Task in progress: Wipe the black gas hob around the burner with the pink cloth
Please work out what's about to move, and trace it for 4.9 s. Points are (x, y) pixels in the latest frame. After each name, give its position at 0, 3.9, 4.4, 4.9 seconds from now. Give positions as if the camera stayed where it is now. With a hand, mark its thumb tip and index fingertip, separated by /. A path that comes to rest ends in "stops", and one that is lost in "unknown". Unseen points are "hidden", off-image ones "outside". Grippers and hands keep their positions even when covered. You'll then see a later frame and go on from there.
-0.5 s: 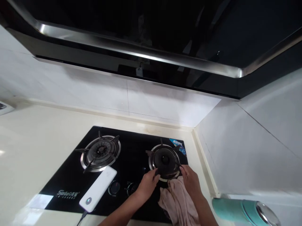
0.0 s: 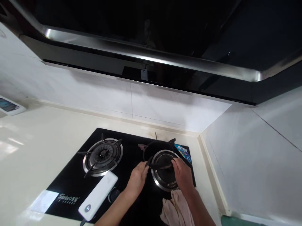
pink cloth: (177, 210) (168, 148) (161, 151) (181, 157)
black burner grate: (159, 154) (138, 146) stops
right hand: (172, 161)/(169, 164) (155, 158)/(156, 161) (157, 163)/(156, 162) (172, 152)/(173, 153)

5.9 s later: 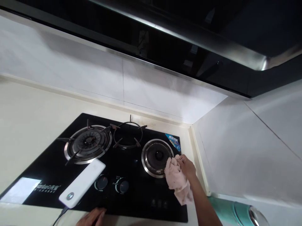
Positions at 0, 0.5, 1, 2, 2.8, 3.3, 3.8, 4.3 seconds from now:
pink cloth: (178, 178) (176, 155) (175, 148) (172, 176) (169, 146) (177, 162) (155, 186) (154, 189)
right hand: (178, 159)/(178, 161) (167, 142)/(166, 144) (171, 152)/(175, 150) (176, 163)/(179, 162) (161, 140)/(161, 135) (170, 167)/(169, 160) (155, 177)/(152, 176) (165, 177)/(166, 169)

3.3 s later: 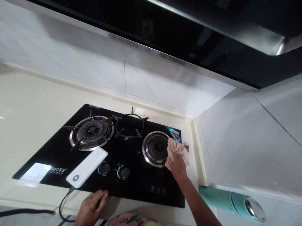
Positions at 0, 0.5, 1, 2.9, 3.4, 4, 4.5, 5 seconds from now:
pink cloth: (177, 153) (154, 174) (154, 177) (153, 178) (152, 174) (147, 172) (169, 175) (176, 177)
left hand: (108, 196)/(108, 194) (107, 197)/(109, 195) (108, 199)/(110, 201) (148, 174)/(147, 160) (151, 165)/(146, 154) (154, 158)/(149, 147) (167, 186)/(160, 166) (165, 186)/(163, 167)
right hand: (170, 158)/(168, 152) (155, 166)/(152, 165) (164, 167)/(166, 159) (165, 174)/(165, 169) (156, 175)/(155, 167) (150, 173)/(152, 164) (178, 171)/(175, 165) (167, 169)/(167, 163)

